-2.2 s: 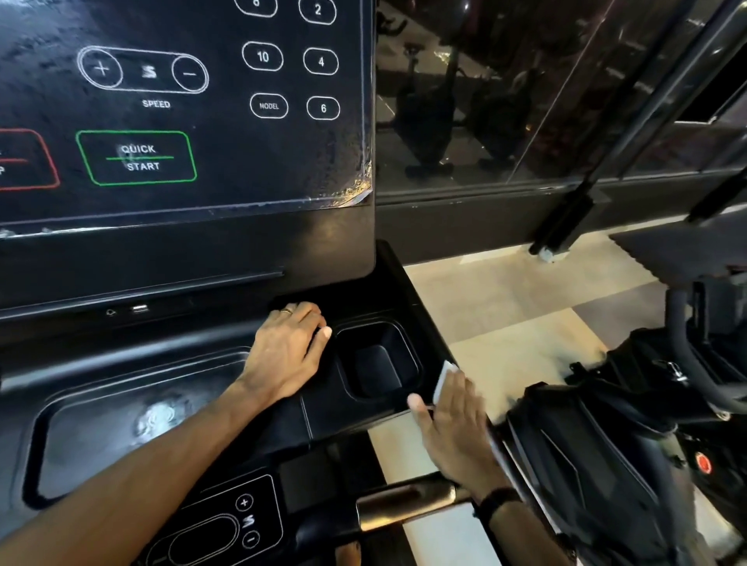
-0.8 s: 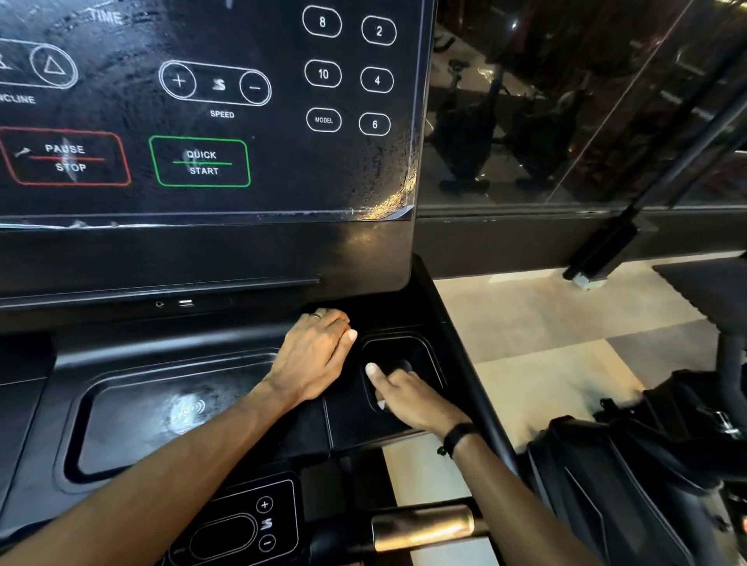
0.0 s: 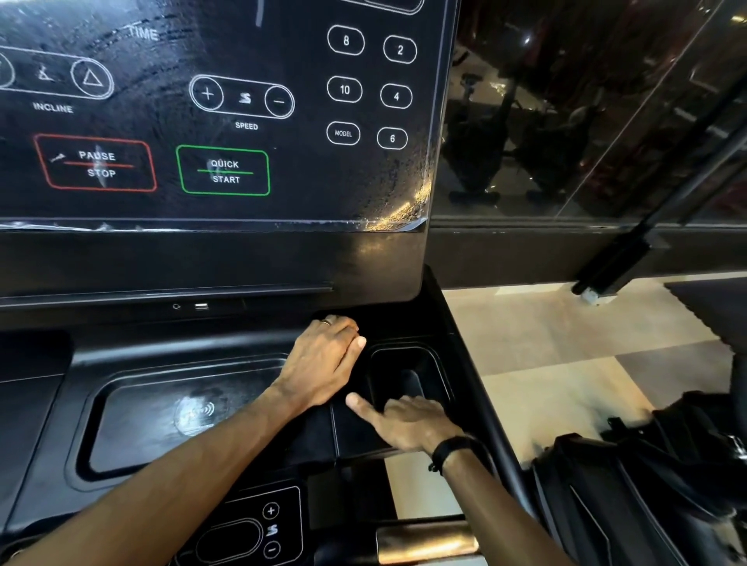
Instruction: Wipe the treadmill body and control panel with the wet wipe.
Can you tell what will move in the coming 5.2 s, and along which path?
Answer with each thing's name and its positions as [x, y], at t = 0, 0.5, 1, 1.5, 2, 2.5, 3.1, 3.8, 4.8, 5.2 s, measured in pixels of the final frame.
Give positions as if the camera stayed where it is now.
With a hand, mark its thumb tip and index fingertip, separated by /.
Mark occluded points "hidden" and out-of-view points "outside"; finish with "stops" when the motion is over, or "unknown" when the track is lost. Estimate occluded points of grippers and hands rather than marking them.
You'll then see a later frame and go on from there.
white wet wipe: [419, 395] [449, 409] [484, 426] [500, 433] [515, 463] [533, 502] [513, 535] [365, 556] [455, 537] [412, 565]
left hand: [359, 334]/[352, 344] [363, 340]/[353, 350] [430, 381]/[416, 376] [458, 456]/[450, 433] [463, 463]/[445, 446] [439, 453]/[420, 441] [347, 472]/[337, 464] [261, 529]/[253, 509] outside/[333, 547] outside/[321, 557]
right hand: [351, 393]/[386, 427] [360, 404]/[394, 439] [477, 420]/[487, 429] [467, 440]/[505, 428] [499, 434]/[508, 439] [524, 563]/[528, 474] outside/[500, 463] [353, 546]/[346, 496] [423, 551]/[436, 515] [414, 497]/[386, 482]

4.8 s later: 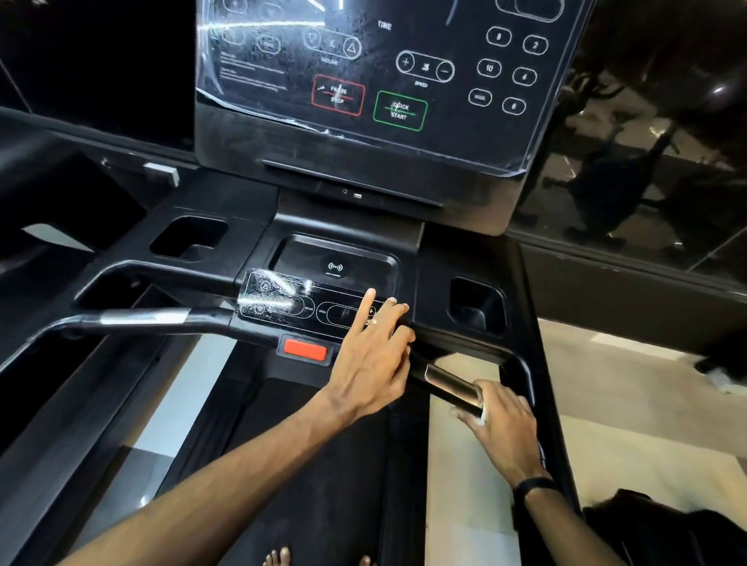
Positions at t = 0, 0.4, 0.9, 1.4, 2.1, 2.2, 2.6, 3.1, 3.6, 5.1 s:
white wet wipe: [482, 413] [447, 391] [393, 342] [323, 333] [230, 319] [217, 318] [315, 353] [476, 412] [702, 494] hidden
left hand: [401, 349]/[403, 341] [391, 349]/[394, 341] [361, 350]/[358, 350] [260, 319]/[275, 310] [186, 323]/[203, 315] [177, 316]/[200, 315] [174, 312]/[197, 320] [399, 352]/[403, 339] [532, 456]/[538, 432] [580, 452]/[577, 438]
right hand: [454, 413]/[471, 395] [461, 343]/[443, 338] [431, 309]/[404, 301] [311, 297]/[344, 256] [194, 302]/[227, 243] [204, 314]/[214, 251] [228, 341]/[198, 311] [403, 347]/[409, 317] [701, 474]/[743, 457] [511, 461]/[553, 466]

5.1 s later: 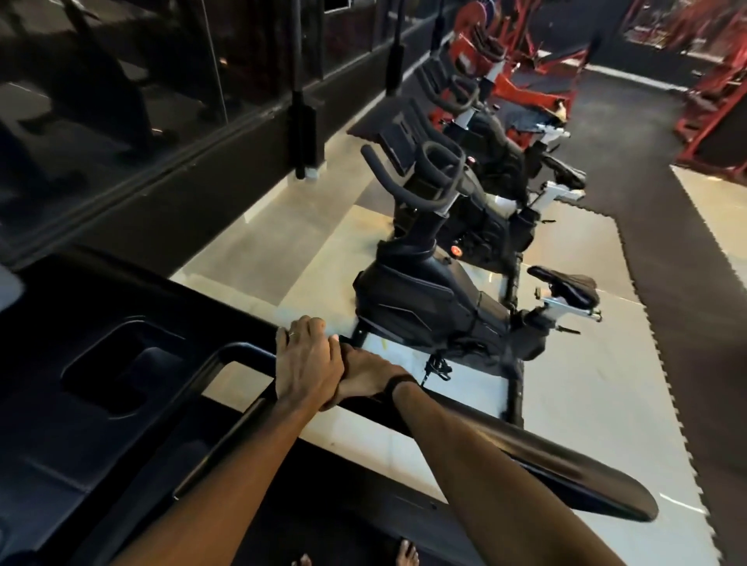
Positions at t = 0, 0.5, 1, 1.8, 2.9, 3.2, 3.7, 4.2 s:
white wet wipe: hidden [353, 393] hidden hidden [406, 389] [413, 393] [424, 401] hidden
left hand: [332, 339]/[321, 334] [325, 331]/[315, 333] [319, 323]/[318, 324] [344, 336]/[331, 341] [342, 344]/[327, 356] [348, 341]/[324, 356] [404, 347]/[377, 343] [406, 362]/[380, 373]
right hand: [319, 405]/[333, 360] [325, 417]/[358, 372] [313, 399]/[334, 365] [326, 408]/[351, 368] [368, 431]/[416, 407] [336, 392]/[364, 358] [397, 450]/[431, 409] [426, 375]/[433, 395]

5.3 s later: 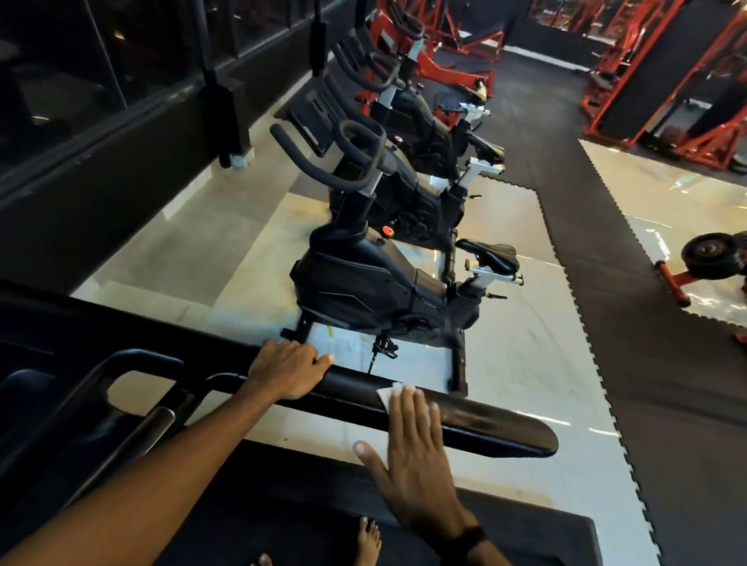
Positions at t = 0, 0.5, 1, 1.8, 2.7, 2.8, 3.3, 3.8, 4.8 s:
white wet wipe: [389, 396] [388, 394] [388, 393] [422, 397] hidden hidden hidden hidden hidden
left hand: [330, 350]/[302, 369] [328, 348]/[313, 346] [387, 360]/[362, 365] [391, 363]/[362, 374] [419, 377]/[401, 384] [418, 376]/[399, 384] [421, 377]/[389, 393] [419, 375]/[393, 389] [332, 314]/[322, 310]
right hand: [359, 441]/[396, 394] [395, 376]/[405, 397] [366, 419]/[391, 382] [396, 424]/[428, 394] [404, 406]/[425, 388] [415, 388]/[419, 382] [465, 417]/[481, 421] [460, 376]/[461, 388] [313, 384]/[358, 382]

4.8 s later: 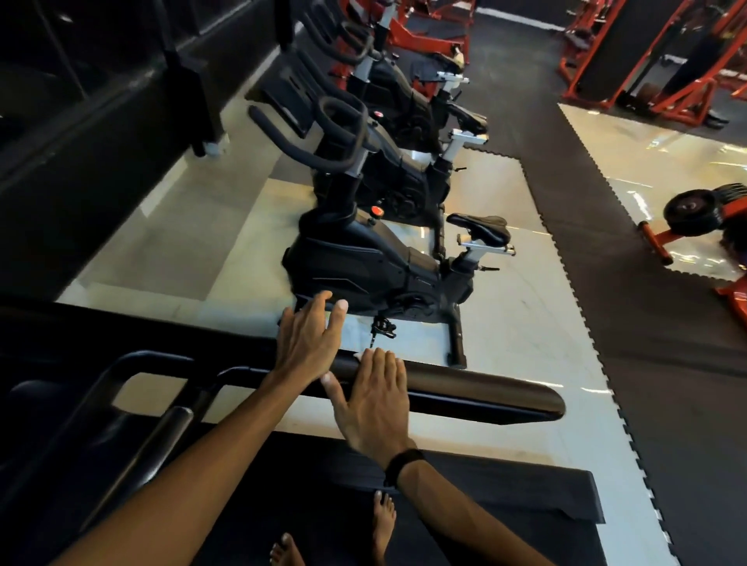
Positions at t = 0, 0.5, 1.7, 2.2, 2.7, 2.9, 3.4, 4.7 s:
white wet wipe: hidden hidden hidden hidden [284, 376] [301, 383] [250, 387] [489, 416]
left hand: [340, 300]/[328, 296] [227, 307]/[221, 309] [436, 330]/[416, 337] [268, 345]/[242, 343] [283, 434]/[228, 405] [305, 440]/[243, 425] [322, 468]/[258, 455] [547, 465]/[487, 460]
right hand: [328, 370]/[370, 365] [230, 354]/[240, 340] [459, 380]/[479, 378] [290, 408]/[271, 351] [337, 413]/[283, 383] [337, 428]/[291, 398] [297, 418]/[250, 400] [527, 453]/[491, 429]

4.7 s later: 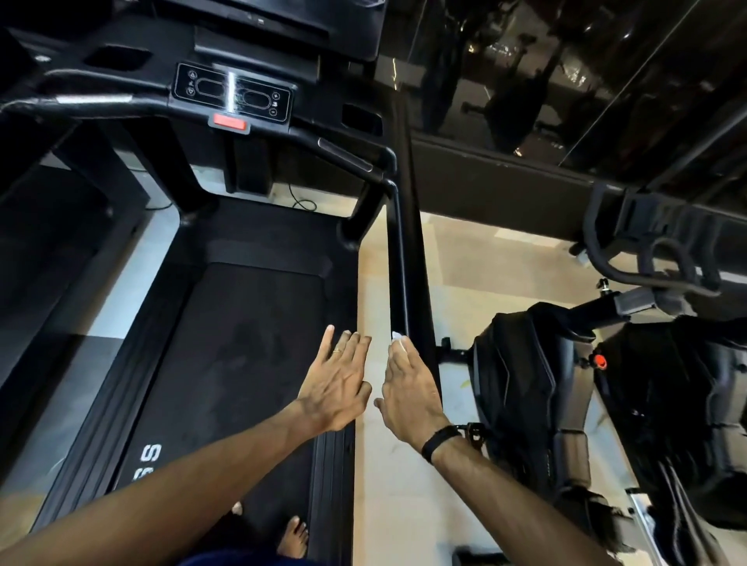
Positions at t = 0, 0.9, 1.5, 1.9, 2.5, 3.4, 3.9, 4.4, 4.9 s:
white wet wipe: [398, 338] [390, 284] [387, 255] [392, 307] [403, 413] outside outside outside outside
left hand: [365, 380]/[363, 336] [354, 339]/[340, 303] [348, 338]/[340, 300] [338, 390]/[336, 343] [299, 451]/[304, 401] outside outside outside outside
right hand: [372, 392]/[387, 344] [374, 329]/[385, 296] [379, 299]/[388, 273] [377, 407]/[393, 375] [434, 441]/[436, 447] outside outside outside outside

